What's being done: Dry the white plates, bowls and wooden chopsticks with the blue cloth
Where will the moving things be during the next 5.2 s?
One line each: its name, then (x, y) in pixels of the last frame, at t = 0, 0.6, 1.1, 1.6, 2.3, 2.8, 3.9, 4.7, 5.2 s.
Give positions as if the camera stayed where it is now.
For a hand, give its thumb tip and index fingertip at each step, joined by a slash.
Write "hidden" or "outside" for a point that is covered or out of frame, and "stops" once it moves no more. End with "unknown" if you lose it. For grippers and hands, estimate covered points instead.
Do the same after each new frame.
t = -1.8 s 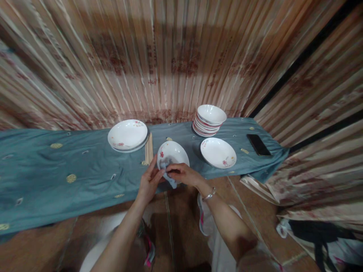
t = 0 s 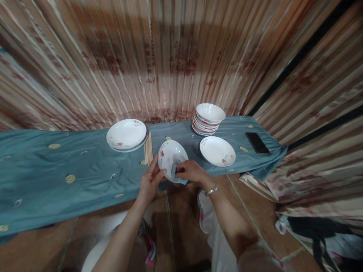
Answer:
light blue cloth: (179, 171) (163, 160) (169, 148) (178, 151) (170, 162) (173, 148) (174, 169) (177, 169) (182, 158)
left hand: (167, 169)/(157, 154) (166, 170)/(158, 155) (167, 171)/(159, 155) (167, 171)/(159, 156) (166, 171)/(157, 155) (167, 173)/(158, 157) (167, 171)/(157, 155) (163, 173)/(157, 160) (175, 177)/(171, 176)
right hand: (176, 176)/(177, 177) (163, 166)/(161, 164) (169, 154)/(166, 147) (178, 158)/(173, 153) (170, 170)/(166, 165) (172, 157)/(167, 150) (173, 178)/(175, 179) (177, 179)/(176, 176) (187, 160)/(185, 158)

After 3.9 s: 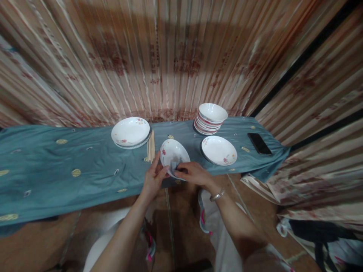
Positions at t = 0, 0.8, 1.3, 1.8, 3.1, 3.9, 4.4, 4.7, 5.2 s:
white floral plate: (175, 159) (175, 160) (179, 162) (171, 153) (166, 153) (165, 151) (166, 154) (166, 153) (162, 153)
light blue cloth: (176, 165) (179, 165) (185, 154) hidden (178, 135) (156, 149) (171, 135) (178, 138) (175, 141)
left hand: (170, 166)/(160, 152) (165, 169)/(160, 156) (177, 173)/(174, 172) (162, 157)/(160, 159) (158, 158)/(158, 156) (158, 160)/(157, 156) (162, 159)/(162, 157) (159, 158)/(159, 155) (156, 156)/(156, 152)
right hand: (175, 174)/(176, 175) (179, 175)/(178, 173) (190, 156)/(187, 155) unknown

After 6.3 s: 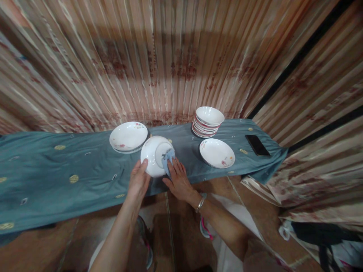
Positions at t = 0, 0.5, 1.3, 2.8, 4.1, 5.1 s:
white floral plate: (158, 156) (163, 155) (159, 156) (168, 158) (160, 161) (164, 159)
light blue cloth: (168, 161) (173, 145) (173, 162) (167, 139) (174, 152) (156, 166)
left hand: (150, 159)/(150, 156) (158, 160)/(158, 155) (154, 158)/(153, 155) (166, 166)/(167, 164) (147, 160)/(145, 157) (141, 159)/(155, 157)
right hand: (163, 179)/(167, 161) (166, 161)/(172, 143) (171, 175)/(173, 160) (172, 149)/(168, 137) (179, 154)/(175, 150) (155, 188)/(153, 170)

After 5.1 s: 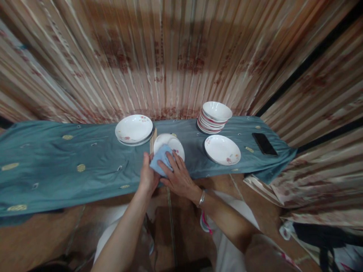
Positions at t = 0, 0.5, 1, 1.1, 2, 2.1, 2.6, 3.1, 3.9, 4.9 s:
white floral plate: (169, 153) (170, 154) (170, 153) (172, 153) (176, 155) (176, 155) (171, 154) stops
light blue cloth: (161, 159) (167, 147) (164, 154) (164, 155) (183, 139) (184, 139) (181, 149) (174, 158) (178, 138) (182, 168)
left hand: (146, 151)/(160, 150) (160, 154)/(163, 153) (158, 154)/(160, 154) (155, 153)/(161, 154) (175, 162)/(175, 157) (174, 162)/(175, 157) (168, 159)/(168, 154) (166, 156)/(165, 153) (171, 162)/(171, 158) (167, 157)/(167, 153)
right hand: (160, 180)/(158, 163) (167, 162)/(168, 146) (163, 172)/(159, 157) (162, 173)/(158, 158) (182, 148)/(183, 136) (182, 149)/(183, 137) (180, 159)/(179, 148) (177, 167)/(173, 153) (181, 146)/(178, 137) (182, 166)/(180, 162)

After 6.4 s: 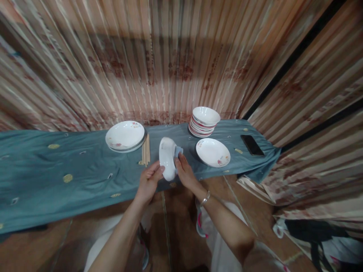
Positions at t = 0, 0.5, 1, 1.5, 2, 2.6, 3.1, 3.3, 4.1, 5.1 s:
light blue cloth: (178, 154) (181, 175) (185, 173) (195, 165) (180, 159) (166, 153) (161, 167) (169, 175) (174, 152) (193, 173)
left hand: (166, 167)/(169, 162) (175, 173)/(182, 168) (155, 167)/(151, 163) (162, 171)/(159, 166) (160, 170)/(158, 165) (160, 169)/(155, 160) (160, 170)/(153, 161) (161, 170)/(153, 160) (161, 169)/(154, 159) (160, 165)/(153, 156)
right hand: (176, 158)/(176, 152) (175, 162)/(172, 161) (185, 157)/(182, 166) (189, 160)/(194, 166) (179, 169)/(177, 164) (167, 160)/(163, 152) (166, 175)/(160, 176) (178, 178)/(171, 181) (176, 162)/(170, 155) (194, 167)/(189, 172)

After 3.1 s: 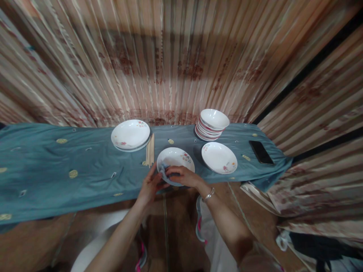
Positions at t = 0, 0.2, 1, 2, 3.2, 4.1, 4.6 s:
white floral plate: (176, 165) (177, 166) (176, 165) (176, 161) (219, 157) stops
light blue cloth: (166, 170) (173, 178) (179, 154) (198, 179) (237, 177) stops
left hand: (164, 173)/(157, 162) (165, 173)/(157, 162) (166, 172)/(158, 160) (165, 168)/(157, 157) (206, 165)/(203, 156) (208, 162)/(202, 153) (208, 163)/(201, 152)
right hand: (170, 179)/(164, 179) (182, 182)/(175, 184) (180, 165)/(175, 157) (199, 173)/(193, 177) (236, 163)/(237, 172) stops

